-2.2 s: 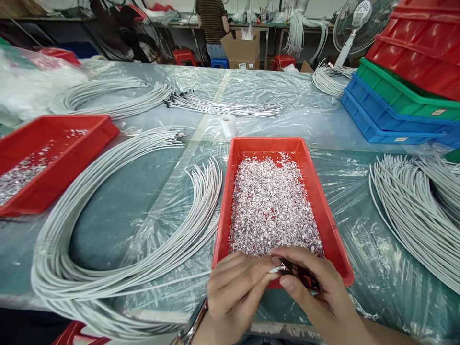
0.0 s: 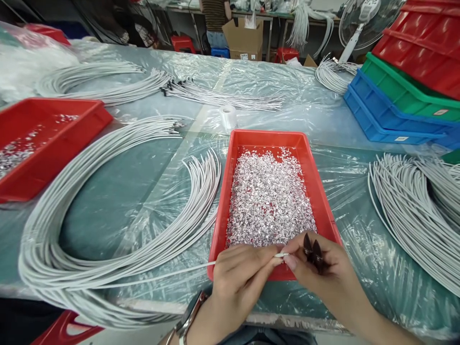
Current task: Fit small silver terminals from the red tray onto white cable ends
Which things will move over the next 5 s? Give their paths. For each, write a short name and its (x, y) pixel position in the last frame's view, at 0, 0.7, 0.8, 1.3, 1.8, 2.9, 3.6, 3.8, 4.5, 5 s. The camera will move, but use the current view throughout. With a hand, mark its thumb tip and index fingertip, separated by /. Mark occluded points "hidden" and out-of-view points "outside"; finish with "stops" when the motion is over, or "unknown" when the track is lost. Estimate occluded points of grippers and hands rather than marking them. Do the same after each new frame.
small dark wire cutters: (314, 255) (316, 256) (317, 257) (314, 250) (313, 251) (310, 251) (314, 222) (317, 217) (319, 215) (315, 215)
white cable: (176, 272) (182, 269) (183, 269) (184, 270) (189, 268) (192, 268) (171, 276) (162, 275) (180, 323) (139, 322)
left hand: (274, 260)/(282, 254) (277, 258)/(285, 252) (275, 258)/(285, 250) (276, 255)/(284, 247) (273, 255)/(280, 256) (269, 254)/(275, 269) (255, 249)/(263, 274) (257, 337)/(276, 333) outside outside
right hand: (285, 257)/(286, 261) (289, 254)/(287, 262) (288, 253)/(286, 259) (287, 252)/(290, 258) (287, 253)/(293, 264) (286, 257)/(294, 264) (295, 215)/(305, 229) (296, 214)/(304, 220) stops

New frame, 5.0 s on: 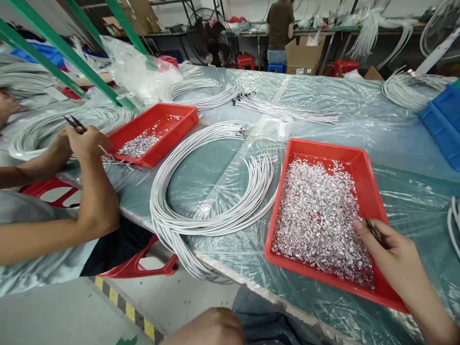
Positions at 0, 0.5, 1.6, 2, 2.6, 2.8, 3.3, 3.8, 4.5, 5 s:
small dark wire cutters: (374, 233) (375, 232) (376, 235) (391, 249) (366, 247) (368, 249) (366, 251) (366, 254) (367, 254) (368, 259)
white cable: hidden hidden (233, 246) (256, 247) (263, 246) (264, 246) (266, 244) (268, 244) (267, 244) (271, 243)
left hand: (252, 333)/outside (226, 237)/(235, 233) (322, 242)/(315, 252) (351, 247)/(349, 263) (347, 245)/(354, 254) (349, 249)/(359, 252) (342, 246)/(345, 263) (344, 252)/(353, 261) (342, 255)/(354, 255) (346, 257)/(364, 260)
right hand: (354, 225)/(362, 236) (352, 225)/(356, 233) (356, 224)/(360, 241) (398, 239)/(363, 232) (366, 242)/(350, 250) (368, 246)/(351, 250) (364, 252)/(351, 251) (358, 254)/(346, 253) (359, 254)/(347, 252) (365, 268)/(346, 256)

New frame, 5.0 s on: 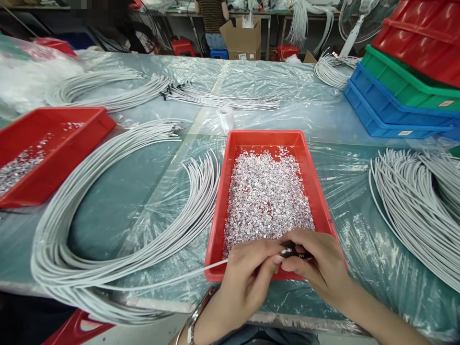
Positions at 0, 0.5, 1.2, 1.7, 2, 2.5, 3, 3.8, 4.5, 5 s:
small dark wire cutters: (295, 252) (295, 255) (295, 256) (316, 265) (322, 269) (319, 267) (326, 261) (324, 254) (324, 251) (321, 244)
white cable: (185, 274) (186, 274) (180, 278) (183, 280) (187, 275) (189, 273) (195, 270) (200, 268) stops
left hand: (279, 255)/(294, 252) (278, 257)/(287, 265) (273, 260)/(285, 261) (277, 258)/(286, 262) (281, 260)/(285, 275) (285, 262)/(289, 275) (289, 265)/(299, 263) (290, 266)/(299, 264) (288, 269)/(298, 264) (287, 269)/(300, 266)
right hand: (285, 270)/(280, 253) (285, 275)/(280, 260) (286, 273)/(279, 258) (289, 264)/(283, 247) (301, 261)/(288, 252) (298, 265)/(293, 260) (305, 266)/(309, 270) (303, 258)/(312, 269) (299, 256)/(313, 268) (297, 252)/(310, 267)

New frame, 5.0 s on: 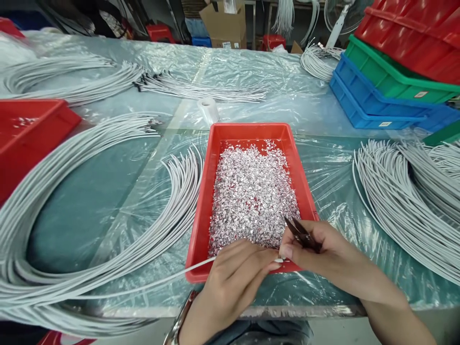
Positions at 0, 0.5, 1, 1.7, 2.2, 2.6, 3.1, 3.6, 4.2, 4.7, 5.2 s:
small dark wire cutters: (303, 236) (313, 252) (305, 265) (304, 265) (306, 269) (297, 209) (298, 208) (299, 207) (299, 210) (297, 216) (295, 223)
white cable: (175, 275) (155, 287) (157, 284) (160, 284) (153, 291) (101, 318) outside outside outside hidden hidden
white cable: hidden hidden hidden hidden hidden hidden hidden hidden (176, 238) (68, 318) (133, 310)
left hand: (271, 264)/(283, 260) (264, 259)/(272, 260) (262, 260)/(268, 270) (262, 255)/(271, 257) (255, 249)/(266, 251) (234, 255)/(256, 264) (221, 313)/(234, 294) (120, 272)/(140, 256) (166, 268)/(166, 281) (193, 247)/(203, 259) (289, 238)/(295, 235)
right hand: (280, 246)/(293, 260) (280, 260)/(274, 255) (274, 260)/(272, 263) (274, 260)/(276, 264) (279, 260)/(279, 266) (283, 203)/(291, 216) unknown

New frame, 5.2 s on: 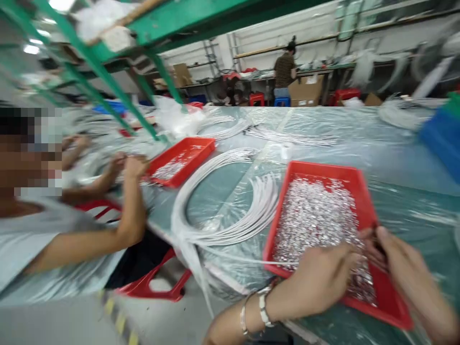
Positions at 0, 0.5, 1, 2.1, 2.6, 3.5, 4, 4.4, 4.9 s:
small dark wire cutters: (364, 254) (361, 257) (356, 262) (349, 263) (350, 263) (352, 263) (354, 268) (356, 268) (369, 272)
white cable: (241, 260) (258, 263) (262, 258) (268, 257) (271, 255) (272, 254) (273, 252) (272, 253) (268, 257)
left hand: (358, 261)/(362, 265) (336, 257)/(344, 270) (331, 261)/(336, 270) (331, 264)/(348, 260) (332, 265)/(346, 264) (331, 270)/(347, 265) (333, 273)/(347, 268) (330, 269)/(345, 265) (330, 266)/(340, 261)

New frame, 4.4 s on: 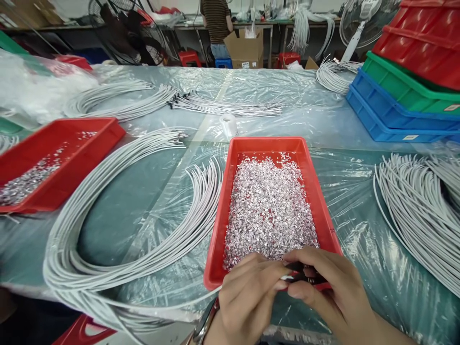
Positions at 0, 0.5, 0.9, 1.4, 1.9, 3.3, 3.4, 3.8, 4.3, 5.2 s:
small dark wire cutters: (304, 275) (318, 273) (321, 262) (323, 257) (325, 256) (329, 256) (327, 255) (330, 258) (327, 255) (324, 251)
white cable: (190, 303) (187, 308) (192, 305) (197, 299) (199, 298) (199, 298) (200, 297) stops
left hand: (278, 281)/(293, 273) (279, 272)/(288, 265) (285, 275)/(292, 267) (287, 277)/(297, 269) (287, 280)/(300, 267) (286, 269)/(290, 270) (283, 270)/(286, 267) (281, 267)/(286, 265) (283, 263)/(286, 265) (280, 259)/(284, 267)
right hand: (288, 289)/(285, 269) (286, 279)/(293, 273) (292, 270)/(296, 269) (299, 277)/(302, 276) (299, 278)/(306, 274) (296, 265)/(297, 271) (296, 264)/(298, 270) (296, 261)/(294, 269) (295, 255)/(295, 265) (292, 252)/(295, 263)

